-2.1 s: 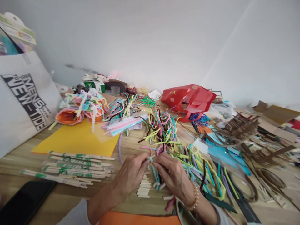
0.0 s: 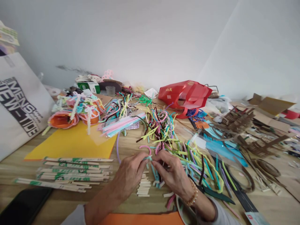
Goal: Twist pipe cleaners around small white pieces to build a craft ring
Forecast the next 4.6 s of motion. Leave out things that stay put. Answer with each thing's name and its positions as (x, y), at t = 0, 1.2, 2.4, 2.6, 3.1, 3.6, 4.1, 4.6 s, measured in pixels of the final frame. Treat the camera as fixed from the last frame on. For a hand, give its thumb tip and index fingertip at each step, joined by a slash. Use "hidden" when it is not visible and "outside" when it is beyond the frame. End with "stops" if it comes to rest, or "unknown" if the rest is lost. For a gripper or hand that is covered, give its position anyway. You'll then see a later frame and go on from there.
mint pipe cleaner twisted on a small stick: (150, 159) (156, 177) (152, 161) (153, 165) (152, 175) (152, 165) (150, 159) (151, 158)
left hand: (147, 160)/(151, 161) (154, 179)/(153, 184) (152, 161)/(150, 167) (152, 165)/(150, 173) (151, 175)/(150, 182) (149, 165)/(150, 171) (149, 161)/(149, 168) (149, 160)/(152, 160)
right hand: (154, 162)/(153, 167) (157, 176)/(158, 178) (155, 164)/(157, 169) (155, 170)/(156, 170) (155, 172)/(153, 175) (155, 165)/(153, 164) (154, 165)/(149, 165) (154, 159)/(155, 160)

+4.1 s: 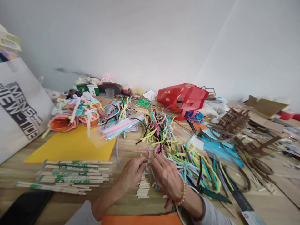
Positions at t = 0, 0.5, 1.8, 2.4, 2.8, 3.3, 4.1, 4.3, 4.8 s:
left hand: (148, 163)/(149, 170) (148, 162)/(151, 162) (148, 162)/(150, 162) (149, 163)/(148, 165) (150, 163)/(148, 165) (151, 165)/(150, 168) (150, 169)/(151, 171) (149, 171)/(151, 169) (149, 168)/(153, 170)
right hand: (153, 166)/(148, 167) (153, 160)/(154, 162) (154, 164)/(152, 163) (151, 167)/(150, 167) (152, 166)/(149, 166) (152, 166)/(149, 167) (151, 169)/(152, 171) (151, 169)/(152, 171) (151, 168)/(153, 169)

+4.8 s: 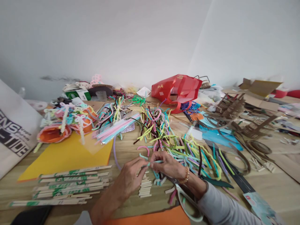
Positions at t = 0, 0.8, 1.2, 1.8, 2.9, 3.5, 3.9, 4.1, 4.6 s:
left hand: (147, 167)/(151, 168) (147, 168)/(150, 167) (148, 168)/(149, 170) (147, 165)/(149, 167) (150, 170)/(148, 173) (147, 164)/(149, 164) (145, 160)/(146, 164) (147, 161)/(146, 165) (149, 170)/(147, 174)
right hand: (149, 167)/(152, 168) (152, 167)/(151, 168) (150, 167)/(151, 168) (150, 165)/(150, 166) (150, 170)/(153, 172) (152, 162)/(153, 167) (151, 162)/(151, 167) (150, 163)/(152, 168) (152, 176)/(152, 173)

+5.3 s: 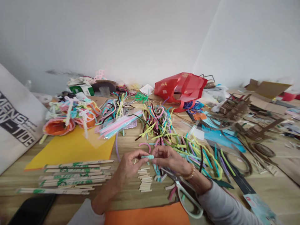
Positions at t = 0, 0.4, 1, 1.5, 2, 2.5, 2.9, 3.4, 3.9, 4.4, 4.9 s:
small white stick: hidden hidden hidden hidden hidden hidden hidden hidden (143, 171) (143, 171) (147, 166)
left hand: (149, 159)/(150, 158) (148, 162)/(152, 159) (149, 164)/(151, 165) (150, 164)/(149, 169) (150, 161)/(147, 166) (145, 159)/(144, 162) (141, 162)/(145, 152) (140, 159)/(139, 163) (143, 165)/(142, 169) (142, 156)/(143, 157) (147, 168)/(150, 170)
right hand: (152, 162)/(154, 160) (153, 160)/(153, 160) (153, 162)/(154, 164) (151, 163)/(154, 166) (150, 162)/(151, 162) (151, 159)/(149, 156) (153, 151)/(153, 154) (152, 167)/(151, 169) (150, 168)/(151, 167) (158, 165)/(158, 166) (152, 167)/(151, 167)

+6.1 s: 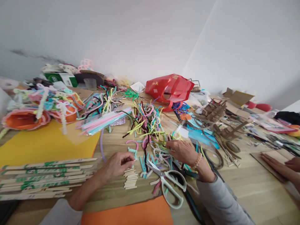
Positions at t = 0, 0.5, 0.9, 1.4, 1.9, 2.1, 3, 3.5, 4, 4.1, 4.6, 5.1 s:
small white stick: (135, 161) (135, 160) (133, 155) (133, 156) (133, 155) (133, 154) (129, 150) (130, 151) (129, 151) (129, 151) (129, 150) (128, 149)
white pipe cleaner: hidden hidden hidden (162, 149) (163, 143) (161, 144) (137, 162) stops
left hand: (135, 163)/(132, 167) (135, 162)/(133, 167) (133, 158)/(131, 162) (134, 157)/(131, 162) (134, 157)/(131, 162) (133, 156)/(131, 161) (131, 151)/(131, 157) (134, 153)/(131, 157) (133, 153)/(132, 158) (133, 153)/(132, 157) (133, 152)/(131, 157) (129, 150)/(128, 157)
right hand: (172, 150)/(169, 152) (173, 147)/(170, 147) (169, 154)/(166, 152) (165, 150)/(167, 153) (164, 142)/(165, 147) (162, 142)/(162, 144) (133, 158)/(131, 163) (133, 157)/(131, 165) (134, 157)/(133, 165) (134, 157)/(133, 165) (134, 156)/(132, 164) (140, 154)/(141, 157)

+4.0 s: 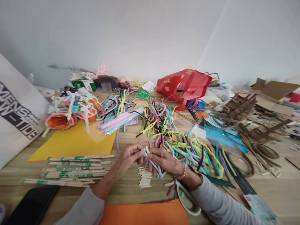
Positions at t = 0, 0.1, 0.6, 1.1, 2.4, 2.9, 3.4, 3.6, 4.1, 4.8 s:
small white stick: (143, 150) (143, 150) (143, 149) (141, 148) (145, 151) (145, 149) (144, 147) (141, 144) (141, 145) (138, 143)
white pipe cleaner: (152, 162) (152, 162) (153, 162) (150, 163) (158, 144) (151, 157) (135, 177) (135, 177) (136, 187) (144, 153)
left hand: (146, 152)/(146, 157) (147, 152)/(146, 156) (146, 152)/(145, 156) (143, 149)/(142, 155) (147, 155)/(147, 154) (147, 153)/(147, 151) (146, 151)/(146, 148) (143, 147)/(142, 145) (142, 147)/(142, 145) (139, 145)/(139, 143)
right hand: (147, 156)/(147, 164) (148, 156)/(147, 164) (148, 156)/(146, 162) (154, 154)/(154, 156) (156, 146)/(157, 147) (151, 155)/(151, 155) (149, 159)/(147, 157) (142, 175)/(140, 175) (145, 177)/(141, 176) (149, 156)/(145, 153)

